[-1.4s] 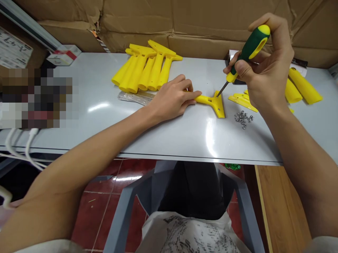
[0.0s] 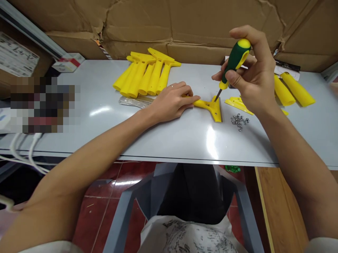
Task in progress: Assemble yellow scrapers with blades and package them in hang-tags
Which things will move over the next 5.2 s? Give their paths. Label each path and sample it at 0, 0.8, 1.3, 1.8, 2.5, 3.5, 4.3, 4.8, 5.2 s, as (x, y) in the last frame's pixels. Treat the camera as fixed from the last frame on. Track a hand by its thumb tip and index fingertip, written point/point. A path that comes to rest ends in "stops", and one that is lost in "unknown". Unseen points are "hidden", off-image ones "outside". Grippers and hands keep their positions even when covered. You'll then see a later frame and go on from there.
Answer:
green and yellow screwdriver: (232, 67) (234, 64) (238, 60) (237, 59) (241, 81) (218, 107) stops
yellow scraper with blade: (204, 105) (203, 105) (204, 105) (204, 103) (202, 84) (197, 75) (200, 79) stops
left hand: (193, 104)/(200, 100) (195, 106)/(201, 101) (194, 105)/(202, 100) (194, 104)/(201, 100) (187, 87)/(195, 84) (187, 76)/(193, 85) (189, 80)/(195, 86) (186, 80)/(193, 81) (185, 85)/(193, 79)
right hand: (222, 75)/(229, 35) (216, 75)/(239, 51) (227, 73)/(243, 35) (244, 61)/(249, 32) (238, 59)/(249, 55) (214, 85)/(218, 69) (209, 84)/(220, 83) (209, 81)/(218, 83) (214, 78)/(218, 80)

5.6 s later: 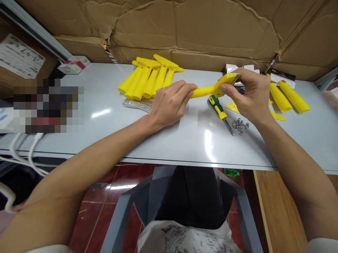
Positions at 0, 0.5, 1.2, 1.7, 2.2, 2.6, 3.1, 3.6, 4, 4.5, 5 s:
yellow scraper with blade: (205, 91) (205, 92) (186, 65) (180, 62) (176, 59) (167, 61) (166, 65) (172, 67) (177, 68) (206, 43) (189, 58)
black and white hang-tag: hidden hidden (242, 84) (242, 84) (244, 74) (221, 78) (208, 85) (207, 81) (201, 88) (216, 71) (213, 76)
left hand: (190, 92)/(197, 90) (193, 92)/(197, 91) (184, 74)/(186, 76) (176, 66)/(184, 82) (179, 67)/(181, 72) (179, 65)/(177, 69) (176, 66)/(173, 70) (181, 71)/(178, 71) (190, 79)/(187, 77) (180, 62)/(194, 82) (199, 86)/(189, 86)
right hand: (215, 85)/(218, 87) (212, 97)/(216, 90) (240, 95)/(241, 82) (244, 95)/(241, 81) (240, 80)/(251, 65) (230, 84)/(232, 66) (215, 92)/(218, 76) (208, 95)/(219, 71) (202, 102)/(203, 84) (215, 83)/(213, 82) (206, 90)/(207, 90)

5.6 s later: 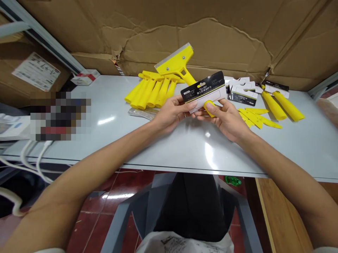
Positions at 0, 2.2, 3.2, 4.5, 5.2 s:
yellow scraper with blade: (187, 77) (306, 110) (296, 108) (290, 103) (290, 103)
black and white hang-tag: (204, 93) (291, 90) (285, 87) stops
left hand: (201, 103)/(200, 101) (193, 106)/(195, 97) (192, 106)/(194, 98) (187, 102)/(189, 100) (174, 92)/(166, 88)
right hand: (204, 104)/(205, 101) (292, 97)/(294, 90) (288, 97)/(288, 89) unknown

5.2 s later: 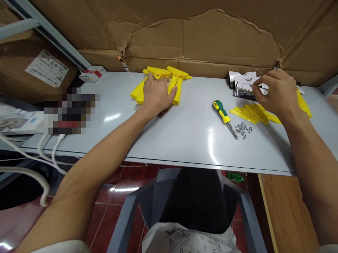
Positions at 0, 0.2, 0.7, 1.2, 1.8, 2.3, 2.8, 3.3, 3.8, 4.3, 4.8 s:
yellow scraper handle: (173, 82) (173, 79) (218, 97) (236, 84) (235, 84) (232, 86) (232, 88) (213, 98) (199, 107) (188, 117) (184, 122)
yellow scraper handle: (178, 89) (178, 89) (178, 89) (178, 89) (163, 77) (145, 69) (147, 76) stops
left hand: (178, 88)/(170, 85) (177, 81)/(170, 78) (208, 105)/(210, 96) (182, 95)/(180, 84) (170, 91)/(169, 81) (160, 74)/(150, 68) (159, 82)/(146, 72) (191, 82)/(187, 79) (190, 86)/(185, 86) (195, 98)/(194, 89) (163, 115)/(165, 108)
right hand: (253, 85)/(252, 86) (251, 85)/(249, 87) (212, 115)/(206, 87) (227, 98)/(217, 85) (226, 100)/(216, 89) (224, 103)/(213, 93) (224, 103)/(214, 95) (212, 106)/(210, 101) (216, 108)/(220, 88) (208, 116)/(205, 108) (203, 133)/(209, 132)

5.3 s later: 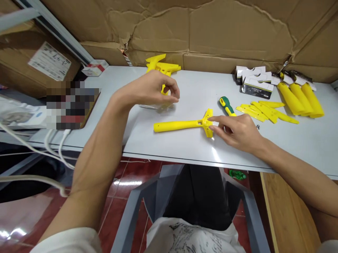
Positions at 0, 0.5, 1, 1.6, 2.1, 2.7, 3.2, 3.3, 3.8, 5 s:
yellow scraper handle: (187, 124) (193, 124) (193, 124) (193, 124) (193, 124) (192, 124) (197, 117) (197, 117) (196, 119) (187, 117)
metal scraper blade: (168, 104) (213, 99) (219, 102) (223, 105) (224, 104) (232, 103) (223, 115) (223, 115) (223, 113) (211, 119)
yellow clamp plate: hidden hidden hidden hidden hidden hidden hidden hidden (270, 104) (275, 96)
left hand: (181, 102)/(176, 100) (214, 93)/(205, 89) (217, 105)/(211, 105) (214, 105)/(212, 104) (216, 102)/(213, 105) (204, 136)/(212, 102) (210, 120)/(216, 99) (212, 121)/(217, 99) (209, 119)/(227, 113) (204, 120)/(209, 120)
right hand: (210, 127)/(207, 124) (221, 112)/(220, 110) (230, 103)/(230, 102) (232, 112)/(238, 108) (230, 110)/(229, 110) (224, 113)/(235, 98) (218, 120)/(218, 104) (217, 120)/(219, 109) (214, 116)/(218, 116) (273, 92)/(266, 93)

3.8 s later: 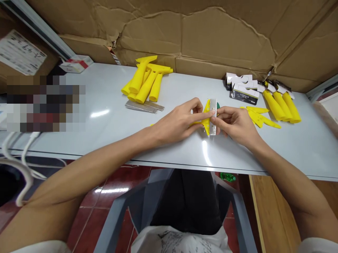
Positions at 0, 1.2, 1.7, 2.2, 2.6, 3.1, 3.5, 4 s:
yellow scraper handle: (187, 122) (178, 120) stops
metal scraper blade: (213, 117) (202, 122) (202, 122) (203, 122) (202, 124) (199, 127) (203, 125) (202, 126)
yellow clamp plate: (256, 110) (261, 102) (223, 119) (225, 113) (207, 123) (203, 124) (199, 122) (197, 124)
left hand: (200, 123)/(217, 117) (195, 124)/(200, 124) (201, 127)/(201, 121) (202, 127)/(202, 121) (201, 137)/(201, 127) (198, 135)/(200, 121) (198, 134)/(201, 115) (200, 135)/(199, 116)
right hand: (204, 120)/(208, 119) (259, 98)/(253, 99) (218, 115)/(211, 113) (219, 115)/(218, 115) (213, 124)/(209, 128) (208, 132)/(204, 133) (201, 135)/(200, 131) (204, 138)/(197, 131)

